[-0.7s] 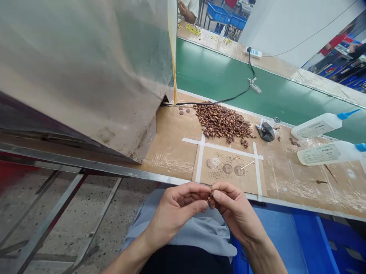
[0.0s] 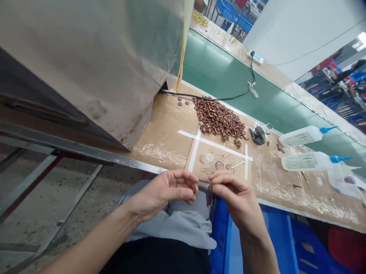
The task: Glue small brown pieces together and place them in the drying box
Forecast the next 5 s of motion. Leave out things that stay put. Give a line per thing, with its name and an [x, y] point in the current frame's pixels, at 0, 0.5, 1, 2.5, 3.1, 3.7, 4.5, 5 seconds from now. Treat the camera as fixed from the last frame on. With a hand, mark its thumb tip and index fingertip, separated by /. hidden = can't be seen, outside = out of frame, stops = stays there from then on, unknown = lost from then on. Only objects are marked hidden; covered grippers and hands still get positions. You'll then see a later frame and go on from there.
small brown figurine: [209, 185] [213, 157] [210, 157] [209, 154] [217, 159] [199, 160] [195, 160] [195, 160]
small brown round base: [196, 192] hidden hidden [184, 156] [190, 161] stops
left hand: [198, 193]/[198, 183] [184, 158]/[187, 152] [184, 158]/[188, 153] [183, 157]/[187, 152] [189, 160]/[191, 157] [191, 162]/[188, 160] [191, 162]/[188, 159] [193, 161]/[191, 158]
right hand: [213, 185]/[213, 183] [216, 157]/[217, 154] [214, 157]/[214, 155] [215, 155]/[210, 153] [223, 161]/[222, 157] [202, 158]/[201, 155] [200, 160]/[198, 157] [201, 162]/[197, 159]

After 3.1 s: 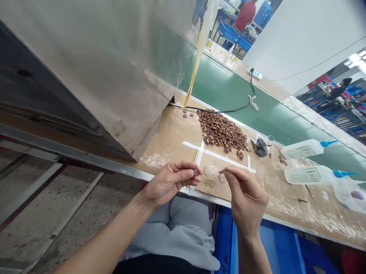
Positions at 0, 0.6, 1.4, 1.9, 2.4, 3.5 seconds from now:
small brown figurine: [222, 172] [205, 172] [201, 172] [201, 172] [204, 171] [264, 190]
small brown round base: [196, 173] [197, 174] [196, 174] [197, 173] [202, 171] [262, 189]
left hand: [195, 173]/[196, 169] [197, 175]/[194, 172] [198, 174]/[194, 171] [199, 173]/[197, 170] [203, 172]/[203, 167] [205, 170]/[204, 166]
right hand: [228, 174]/[227, 170] [208, 171]/[207, 168] [206, 172]/[204, 169] [207, 174]/[203, 172] [211, 175]/[208, 172] [270, 194]/[265, 189]

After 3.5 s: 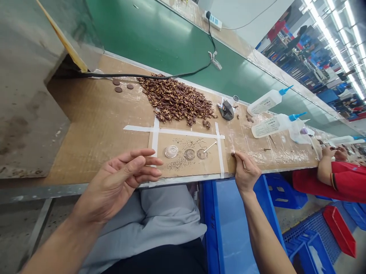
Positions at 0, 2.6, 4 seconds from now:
right hand: [239, 156]/[234, 153] [264, 180]/[255, 182] unknown

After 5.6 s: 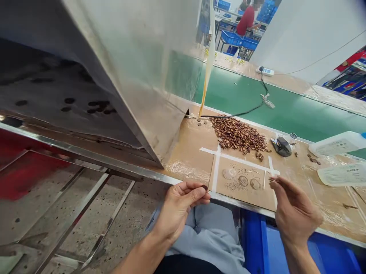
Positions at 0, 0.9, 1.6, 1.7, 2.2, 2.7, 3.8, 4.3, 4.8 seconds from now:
small brown figurine: hidden [219, 200] [235, 170] [235, 170] [232, 170] [232, 170] [233, 167] [237, 167] [240, 176]
small brown round base: [205, 188] [215, 201] [207, 168] [207, 169] hidden hidden hidden [206, 170] [214, 176]
left hand: [208, 189]/[203, 188] [218, 201]/[217, 205] [208, 168]/[210, 164] [208, 168]/[210, 164] [208, 169]/[210, 166] [208, 169]/[210, 165] [209, 171]/[210, 166] [208, 170]/[210, 166] [216, 177]/[216, 172]

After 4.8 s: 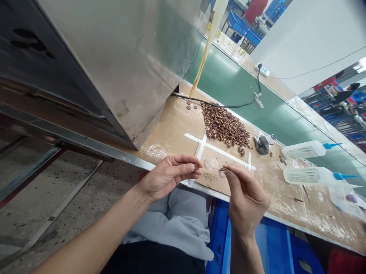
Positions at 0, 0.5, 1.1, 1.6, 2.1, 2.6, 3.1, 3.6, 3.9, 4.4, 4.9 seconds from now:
small brown figurine: [223, 170] [205, 167] [203, 168] [202, 168] [201, 166] [201, 167] [201, 166] [263, 183] [262, 189] [262, 189] [269, 195]
small brown round base: [196, 167] [197, 168] [196, 167] [197, 167] [197, 167] [197, 167] [199, 166] [259, 182] [259, 189] [259, 188] [265, 193]
left hand: [198, 168]/[199, 163] [197, 169]/[197, 164] [197, 167]/[196, 165] [198, 168]/[196, 165] [198, 167]/[197, 164] [199, 167]/[198, 164] [201, 166]/[200, 164] [199, 160]/[203, 160] [202, 161]/[204, 160] [204, 162]/[202, 158] [211, 174]/[208, 171]
right hand: [228, 172]/[229, 168] [208, 166]/[208, 161] [208, 166]/[207, 162] [207, 167]/[206, 164] [207, 167]/[206, 164] [207, 168]/[206, 165] [207, 171]/[204, 168] [266, 186]/[265, 183] [267, 193]/[264, 189] [265, 192]/[262, 189] [272, 199]/[270, 194]

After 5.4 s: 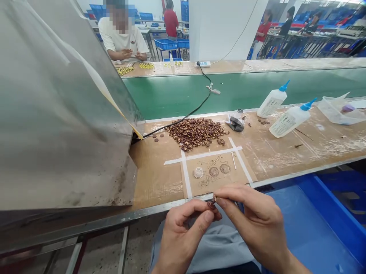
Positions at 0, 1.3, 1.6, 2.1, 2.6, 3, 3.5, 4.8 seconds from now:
small brown figurine: [213, 200] [207, 196] [207, 194] [205, 199] [205, 198] [205, 199] [204, 199] [203, 204]
small brown round base: [210, 205] [204, 201] [204, 199] [202, 202] [201, 200] [199, 201] [198, 201] [197, 205]
left hand: [214, 211]/[218, 218] [207, 203]/[211, 218] [201, 198]/[206, 211] [204, 205]/[203, 197] [204, 206]/[199, 196] [203, 207]/[198, 198] [202, 207]/[197, 198] [199, 212]/[196, 201]
right hand: [220, 198]/[214, 199] [212, 192]/[207, 193] [213, 191]/[208, 192] [212, 199]/[204, 198] [213, 201]/[207, 198] [211, 202]/[206, 198] [210, 202]/[204, 199] [211, 207]/[204, 203]

